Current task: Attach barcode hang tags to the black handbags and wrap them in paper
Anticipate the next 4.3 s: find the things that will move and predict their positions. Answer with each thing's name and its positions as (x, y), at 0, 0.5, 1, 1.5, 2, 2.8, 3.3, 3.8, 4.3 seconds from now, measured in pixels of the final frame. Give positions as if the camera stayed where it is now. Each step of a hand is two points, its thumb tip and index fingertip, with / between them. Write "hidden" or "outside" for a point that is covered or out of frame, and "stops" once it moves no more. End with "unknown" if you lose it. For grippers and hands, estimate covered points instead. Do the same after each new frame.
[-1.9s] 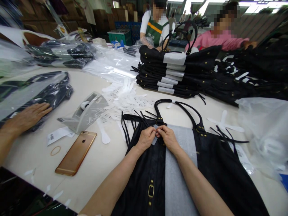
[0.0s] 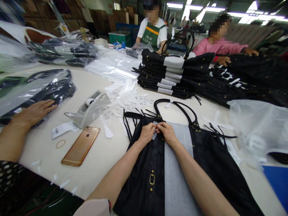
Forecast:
grey hang tag: (154, 132) (155, 132) (154, 130) (150, 140) (147, 135) stops
white barcode tag in plastic sleeve: hidden hidden hidden hidden hidden (235, 152) (272, 158) (260, 164) (246, 166)
left hand: (154, 127)/(157, 129) (154, 128)/(156, 130) (153, 131)/(150, 122) (152, 145)/(150, 143) unknown
right hand: (157, 125)/(157, 127) (156, 126)/(156, 128) (159, 124)/(158, 126) (180, 134)/(177, 130) (254, 169)/(249, 165) (232, 150)/(235, 151) (279, 157)/(272, 156) (276, 167)/(265, 163) (253, 165)/(247, 163)

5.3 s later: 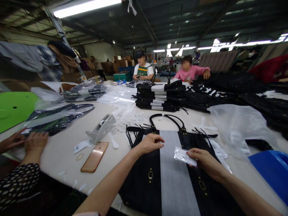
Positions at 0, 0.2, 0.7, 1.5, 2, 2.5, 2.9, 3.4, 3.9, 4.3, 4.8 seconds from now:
white barcode tag in plastic sleeve: (185, 157) (177, 158) hidden hidden hidden (154, 132) (154, 132) (151, 145) (147, 140) (152, 139) (151, 142)
left hand: (163, 145)/(165, 143) (159, 149)/(166, 146) (151, 139)/(152, 135) (154, 126)/(152, 129) (152, 127)/(153, 128) (152, 129)/(154, 130) (152, 129)/(154, 130) (147, 127)/(149, 128) (149, 125)/(150, 126) (149, 127)/(150, 129) (150, 129)/(151, 129)
right hand: (187, 151)/(187, 156) (176, 152)/(174, 143) (151, 142)/(154, 146) (157, 130)/(157, 131) (154, 130)/(154, 130) (154, 130)/(154, 130) (155, 131)/(154, 131) (146, 135)/(147, 134) (145, 134)/(143, 133) (144, 131)/(145, 129) (142, 135)/(145, 137)

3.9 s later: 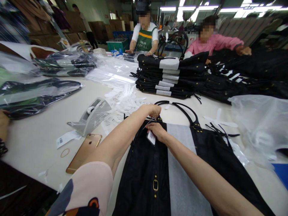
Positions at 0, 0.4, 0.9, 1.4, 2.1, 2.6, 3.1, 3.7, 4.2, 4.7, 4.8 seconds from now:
white barcode tag in plastic sleeve: (151, 137) (158, 137) (156, 140) (155, 137) (154, 134) (154, 134) (154, 131) (156, 129) (154, 131) (150, 127) (150, 127)
left hand: (154, 117)/(155, 119) (154, 120)/(155, 122) (155, 122)/(156, 121) (150, 124)/(152, 125) (149, 127)/(150, 128) (152, 126)/(155, 126) (154, 124)/(153, 127) (152, 127)/(151, 129) (154, 132)/(152, 132) (156, 139)/(157, 135) (154, 136)/(155, 131)
right hand: (149, 130)/(146, 128) (149, 127)/(149, 124) (146, 131)/(149, 134) (158, 131)/(159, 126) (154, 124)/(152, 122) (155, 126)/(153, 126) (153, 131)/(160, 127) (157, 131)/(159, 130) (156, 133)/(157, 131) (151, 130)/(156, 130) (152, 131)/(155, 130)

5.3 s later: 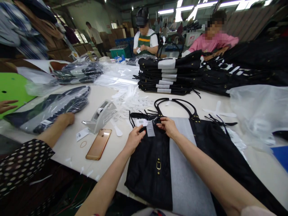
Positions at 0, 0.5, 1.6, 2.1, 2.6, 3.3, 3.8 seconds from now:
black handbag with white paper band: (184, 160) (184, 160) (178, 160) (168, 157) (171, 162) (174, 158) (177, 160)
white barcode tag in plastic sleeve: (141, 123) (151, 134) (148, 131) stops
left hand: (146, 131)/(144, 125) (148, 148)/(149, 150) (141, 161)/(141, 162) unknown
right hand: (161, 123)/(161, 118) (164, 118)/(165, 116) (252, 181)/(244, 181) (238, 189)/(236, 189) (239, 184)/(231, 183) (227, 170)/(220, 165) (231, 167)/(224, 161)

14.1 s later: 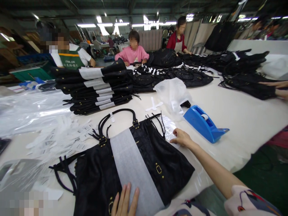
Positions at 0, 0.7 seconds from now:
white barcode tag in plastic sleeve: (170, 132) (180, 134)
right hand: (171, 141)/(174, 134) (180, 135)/(175, 128)

